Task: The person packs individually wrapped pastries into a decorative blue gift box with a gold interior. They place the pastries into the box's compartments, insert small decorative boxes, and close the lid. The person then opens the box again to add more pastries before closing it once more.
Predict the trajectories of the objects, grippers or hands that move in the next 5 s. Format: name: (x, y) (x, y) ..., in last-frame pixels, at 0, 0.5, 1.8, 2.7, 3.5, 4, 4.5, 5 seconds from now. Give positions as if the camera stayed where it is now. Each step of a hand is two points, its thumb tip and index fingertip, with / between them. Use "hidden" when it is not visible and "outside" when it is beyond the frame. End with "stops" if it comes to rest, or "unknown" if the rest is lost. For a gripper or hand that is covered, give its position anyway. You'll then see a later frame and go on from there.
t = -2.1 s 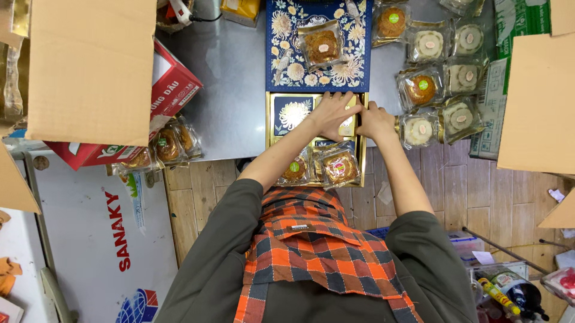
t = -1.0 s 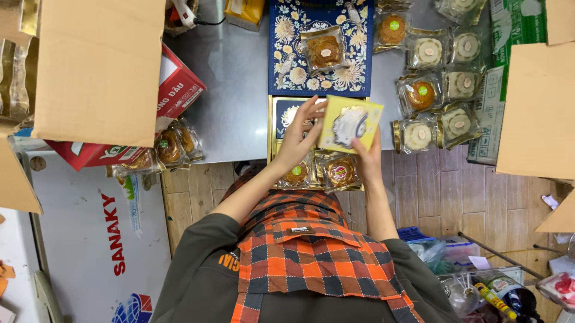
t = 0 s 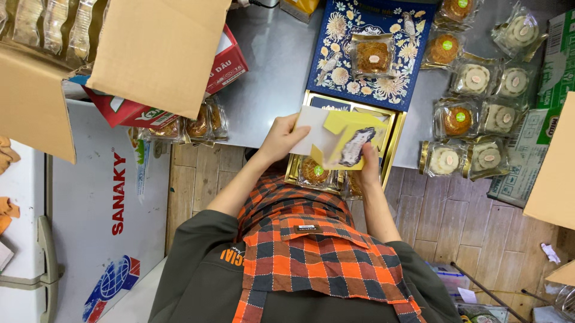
small yellow box with ornate label: (349, 141) (329, 136) (395, 149) (363, 119) (331, 143) (324, 151) (321, 159) (321, 161)
wrapped brown mooncake with pale sticker: (372, 57) (372, 57) (371, 58) (352, 96) hidden hidden hidden hidden
left hand: (311, 129)/(317, 113) (313, 134)/(311, 114) (363, 61)/(350, 68) (339, 118)/(339, 101) (319, 124)/(308, 105) (321, 133)/(325, 126) (318, 136)/(319, 134) (317, 138)/(316, 136)
right hand: (361, 146)/(355, 134) (354, 136)/(330, 124) (417, 160)/(399, 142) (387, 126)/(373, 107) (344, 137)/(366, 110) (336, 147)/(358, 112) (337, 150)/(351, 113) (335, 153)/(344, 120)

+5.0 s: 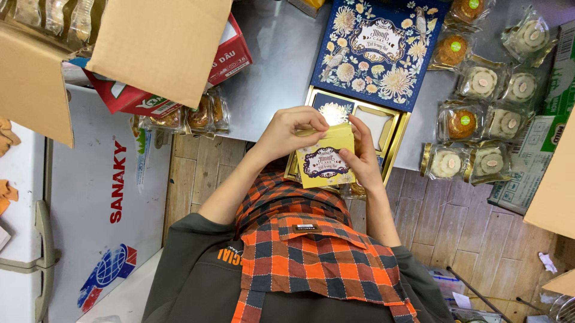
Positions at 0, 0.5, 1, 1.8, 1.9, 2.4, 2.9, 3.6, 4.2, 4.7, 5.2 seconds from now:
small yellow box with ornate label: (326, 157) (322, 164) (335, 147) (353, 142) (356, 142) (371, 121) (369, 118) (371, 132) stops
wrapped brown mooncake with green sticker: (321, 167) (321, 167) (321, 167) (321, 167) (321, 167) (321, 167) (321, 167) (323, 163) (336, 101) (329, 105) (329, 105)
wrapped brown mooncake with pink and yellow sticker: (356, 189) (356, 189) (356, 189) (356, 189) (356, 189) (356, 189) (356, 189) (365, 174) (385, 112) (386, 119) (386, 119)
left hand: (324, 134)/(322, 131) (321, 142)/(327, 136) (327, 141)/(330, 112) (343, 140)/(334, 120) (347, 140)/(340, 123) (334, 142)/(332, 119) (332, 141)/(331, 119) (323, 179)/(331, 137) (330, 125)/(348, 98) (315, 173)/(333, 132) (316, 176)/(330, 136)
right hand: (340, 150)/(351, 117) (336, 150)/(339, 121) (357, 134)/(359, 118) (347, 173)/(373, 122) (351, 173)/(368, 122) (370, 148)/(371, 105) (359, 144)/(360, 109) (351, 174)/(348, 133) (371, 136)/(369, 102) (345, 156)/(344, 148) (338, 165)/(344, 154)

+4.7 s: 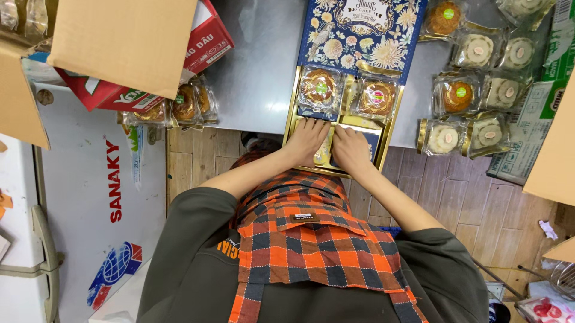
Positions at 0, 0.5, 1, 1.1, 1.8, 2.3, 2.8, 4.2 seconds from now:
small yellow chrysanthemum box: (316, 148) (318, 148) (318, 149) (319, 147) (350, 147) (320, 156) (225, 174) (360, 195)
wrapped brown mooncake with green sticker: (319, 88) (319, 88) (319, 88) (319, 88) (319, 88) (319, 88) (319, 88) (333, 99)
left hand: (311, 164)/(326, 120) (311, 167)/(322, 125) (309, 168)/(325, 125) (312, 167)/(324, 125) (320, 142)/(325, 120) (279, 149)/(289, 126) (207, 164)/(190, 138) (327, 106)/(311, 108)
right hand: (340, 144)/(338, 136) (334, 154)/(338, 142) (327, 179)/(327, 173) (325, 181)/(326, 171) (358, 155)/(367, 135) (340, 163)/(340, 143) (259, 172)/(237, 151) (377, 206)/(363, 184)

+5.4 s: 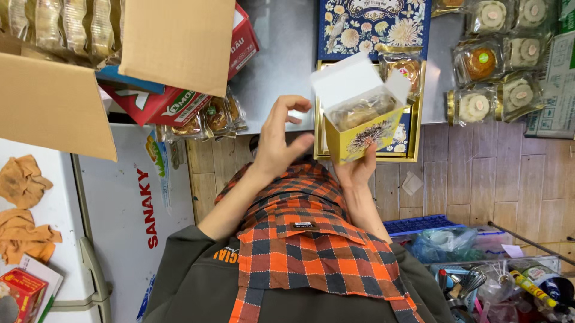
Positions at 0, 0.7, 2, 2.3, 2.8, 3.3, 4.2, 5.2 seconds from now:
small yellow chrysanthemum box: (363, 121) (300, 146) (297, 152) (299, 154) (336, 138) (357, 124) (344, 130) (344, 130)
small blue box with ornate label: (395, 135) (395, 135) (395, 135) (395, 135) (395, 135) (395, 135) (389, 121) (404, 138)
left hand: (320, 136)/(306, 95) (300, 125)/(291, 113) (295, 126)/(304, 120) (307, 142)/(312, 125) (328, 169)/(350, 118) (344, 148)/(364, 111) (358, 147)/(367, 108) (370, 142)/(380, 118)
right hand: (375, 145)/(358, 123) (334, 137)/(351, 112) (332, 141)/(340, 116) (334, 140)/(338, 126) (368, 136)/(374, 120) (402, 154)/(411, 147) (368, 132)/(400, 102) (421, 160)/(416, 132)

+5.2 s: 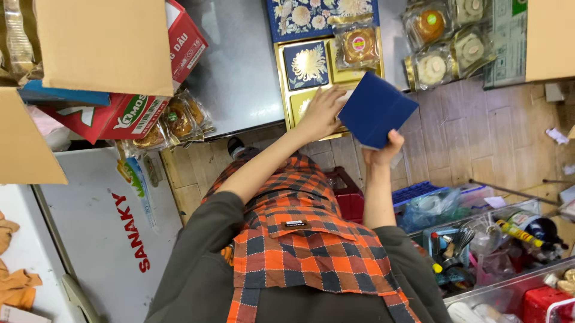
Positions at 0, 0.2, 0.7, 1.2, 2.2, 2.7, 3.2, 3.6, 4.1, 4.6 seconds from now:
small blue box with ornate label: (377, 110) (355, 116) (289, 126) (316, 135) (323, 133) (330, 144) (366, 152) (364, 136) (355, 132) (351, 143)
wrapped brown mooncake with pink and yellow sticker: (358, 46) (358, 46) (358, 46) (358, 46) (358, 46) (358, 46) (357, 50) (357, 56) (321, 131) (304, 151)
left hand: (346, 121)/(352, 96) (326, 116)/(327, 91) (288, 136)/(278, 95) (279, 118)/(275, 102) (306, 154)/(302, 156) (312, 140)/(319, 118) (342, 60)/(333, 73) (341, 65)/(334, 72) (297, 141)/(293, 127) (298, 152)/(317, 128)
right hand: (397, 129)/(388, 103) (359, 142)/(377, 97) (302, 152)/(304, 113) (342, 140)/(343, 106) (355, 135)/(325, 114) (353, 139)/(329, 128) (384, 156)/(362, 141) (390, 151)/(370, 132) (380, 137)/(362, 122) (373, 145)/(355, 130)

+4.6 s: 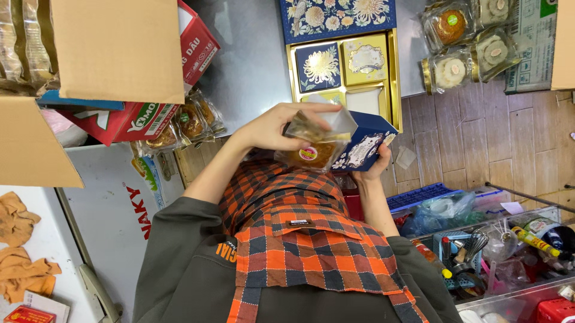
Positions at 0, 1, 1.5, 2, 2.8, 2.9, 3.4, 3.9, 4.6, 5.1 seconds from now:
small blue box with ornate label: (361, 142) (324, 129) (317, 139) (318, 146) (335, 122) (353, 112) (368, 101) (366, 103) (369, 98) (369, 98)
blue floral gift box with gold interior: (341, 37) (341, 37) (341, 37) (341, 37) (341, 37) (341, 37) (341, 37) (341, 37) (342, 18) (334, 15)
left hand: (307, 149)/(327, 125) (305, 128)/(295, 98) (301, 122)/(299, 109) (306, 129)/(310, 120) (318, 120)/(311, 103) (319, 121)/(308, 96) (312, 130)/(299, 88) (312, 130)/(299, 89) (295, 49)/(283, 24) (288, 46)/(278, 30)
right hand: (384, 145)/(366, 129) (341, 145)/(353, 100) (327, 146)/(348, 103) (328, 149)/(347, 103) (328, 136)/(354, 97) (343, 127)/(369, 92) (349, 110)/(379, 86) (345, 110)/(372, 86) (400, 31)/(406, 15) (392, 26)/(390, 16)

